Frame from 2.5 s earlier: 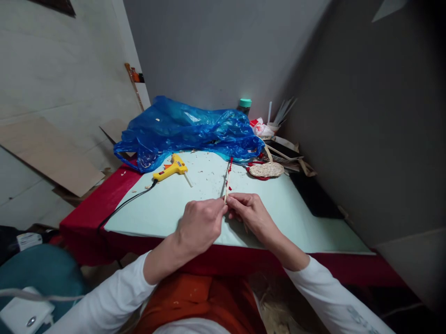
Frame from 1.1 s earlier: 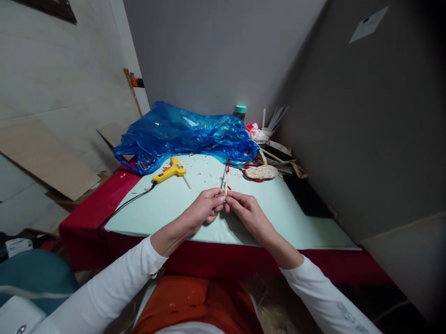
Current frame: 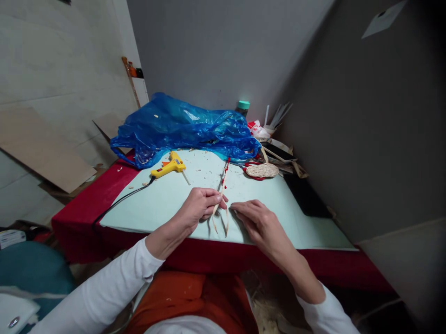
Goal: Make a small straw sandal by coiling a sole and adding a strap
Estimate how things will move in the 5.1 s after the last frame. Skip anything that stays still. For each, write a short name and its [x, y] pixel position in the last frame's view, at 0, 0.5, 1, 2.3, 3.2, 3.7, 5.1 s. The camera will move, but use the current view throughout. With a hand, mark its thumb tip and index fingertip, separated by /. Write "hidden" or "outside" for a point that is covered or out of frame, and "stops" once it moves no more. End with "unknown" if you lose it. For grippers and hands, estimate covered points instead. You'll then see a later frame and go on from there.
left hand: [227, 198]/[227, 204] [227, 198]/[227, 203] [227, 197]/[227, 203] [225, 198]/[227, 204] [228, 199]/[227, 200] [225, 211]/[227, 216] [223, 206]/[220, 212]
right hand: [243, 212]/[233, 208] [246, 209]/[239, 210] [246, 207]/[240, 208] [286, 245]/[292, 241] [221, 193]/[225, 208] [224, 196]/[225, 209] [226, 217]/[221, 220]

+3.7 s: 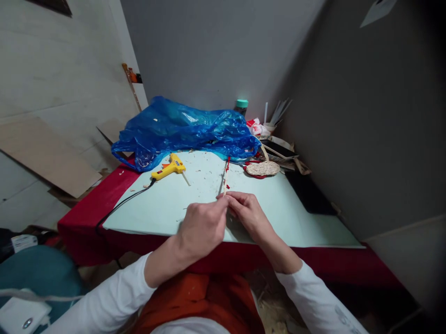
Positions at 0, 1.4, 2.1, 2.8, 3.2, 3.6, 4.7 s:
left hand: [223, 211]/[226, 216] [222, 206]/[219, 212] [221, 203]/[218, 211] [218, 223]/[226, 220] [222, 200]/[220, 207] [229, 201]/[222, 201] [226, 205]/[221, 214]
right hand: [222, 196]/[224, 209] [225, 217]/[220, 220] [220, 200]/[221, 214] [220, 205]/[217, 211] [223, 202]/[220, 210] [223, 205]/[220, 215] [227, 219]/[219, 223]

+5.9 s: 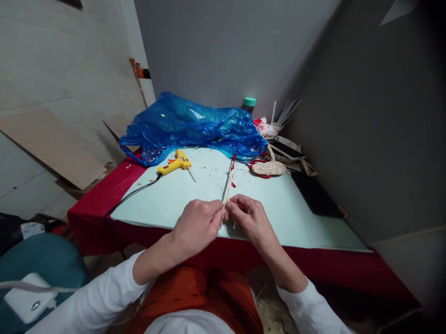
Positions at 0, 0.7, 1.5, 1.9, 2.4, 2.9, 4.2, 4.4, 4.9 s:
left hand: [222, 211]/[222, 223] [229, 214]/[224, 222] [229, 206]/[223, 210] [231, 209]/[223, 210] [232, 205]/[223, 211] [233, 205]/[226, 210] [229, 206]/[227, 209] [234, 208]/[228, 214] [231, 209]/[226, 214]
right hand: [226, 202]/[228, 214] [231, 202]/[228, 210] [229, 208]/[229, 220] [235, 210]/[233, 218] [233, 216]/[224, 215] [235, 202]/[228, 204] [229, 206]/[229, 209] [230, 206]/[231, 210] [230, 211]/[231, 206]

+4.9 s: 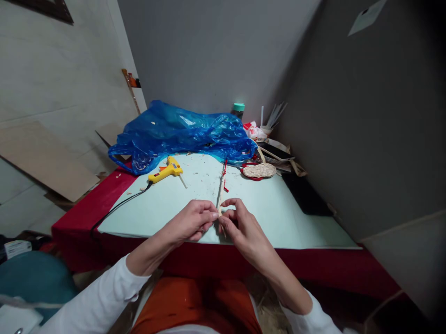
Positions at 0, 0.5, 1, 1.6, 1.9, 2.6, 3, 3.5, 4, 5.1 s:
left hand: [221, 214]/[217, 219] [217, 221]/[215, 224] [220, 215]/[216, 218] [221, 215]/[220, 222] [222, 214]/[218, 226] [220, 231]/[225, 236] [226, 226]/[223, 228] [221, 219]/[215, 223] [222, 223]/[214, 228] [217, 212]/[211, 220]
right hand: [220, 216]/[222, 211] [224, 226]/[215, 222] [215, 227]/[203, 215] [219, 210]/[221, 224] [220, 210]/[223, 220] [220, 214]/[220, 221] [222, 214]/[224, 220] [222, 224]/[220, 227] [226, 226]/[225, 231] [221, 213]/[217, 217]

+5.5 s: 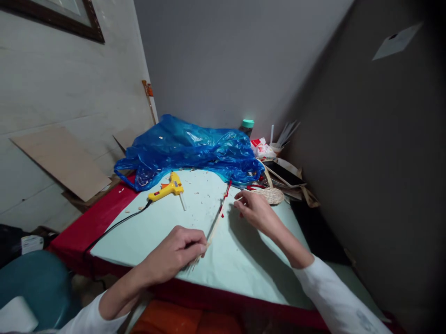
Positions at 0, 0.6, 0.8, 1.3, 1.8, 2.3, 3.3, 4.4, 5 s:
braided straw strand: [213, 231] [220, 219] [218, 208] [207, 208] [205, 208] [206, 207] [202, 221] [210, 209] [216, 206]
red cord: [227, 191] [225, 189] [229, 184] [232, 189] [233, 193] [234, 183] [227, 186] stops
left hand: [209, 245]/[197, 258] [208, 234]/[201, 246] [204, 216]/[208, 222] [236, 185]/[233, 183] [229, 188]/[229, 187] [234, 185]/[235, 182] [228, 192]/[227, 191] [225, 180]/[219, 174] [234, 187]/[234, 192]
right hand: [235, 204]/[231, 204] [229, 187]/[223, 188] [234, 180]/[229, 182] [232, 183]/[234, 180] [234, 191]/[233, 189] [242, 186]/[240, 188] [234, 191]/[230, 192] [248, 171]/[249, 166] [241, 178]/[240, 182]

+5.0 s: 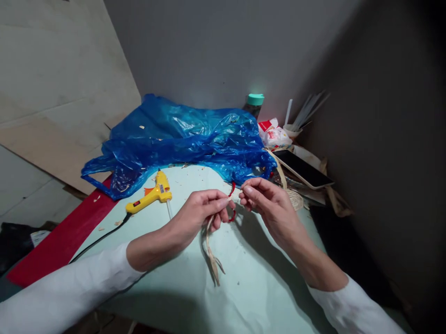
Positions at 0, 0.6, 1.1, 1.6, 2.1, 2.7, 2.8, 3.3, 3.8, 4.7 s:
braided straw strand: [208, 230] [204, 218] [231, 213] [236, 222] [230, 219] [227, 215] [223, 198] [219, 198] [219, 199] [211, 191]
left hand: [233, 201]/[233, 207] [225, 201]/[222, 210] [232, 216]/[238, 227] [234, 229]/[236, 240] [232, 226]/[237, 240] [225, 229]/[234, 230] [222, 218]/[227, 220] [223, 206]/[223, 200] [223, 210]/[230, 209] [213, 202]/[216, 203]
right hand: [243, 188]/[243, 191] [239, 199]/[230, 196] [250, 190]/[247, 207] [247, 190]/[250, 204] [238, 192]/[239, 206] [242, 190]/[242, 205] [235, 197]/[235, 212] [224, 209]/[222, 226] [222, 212]/[216, 229] [223, 197]/[221, 190]

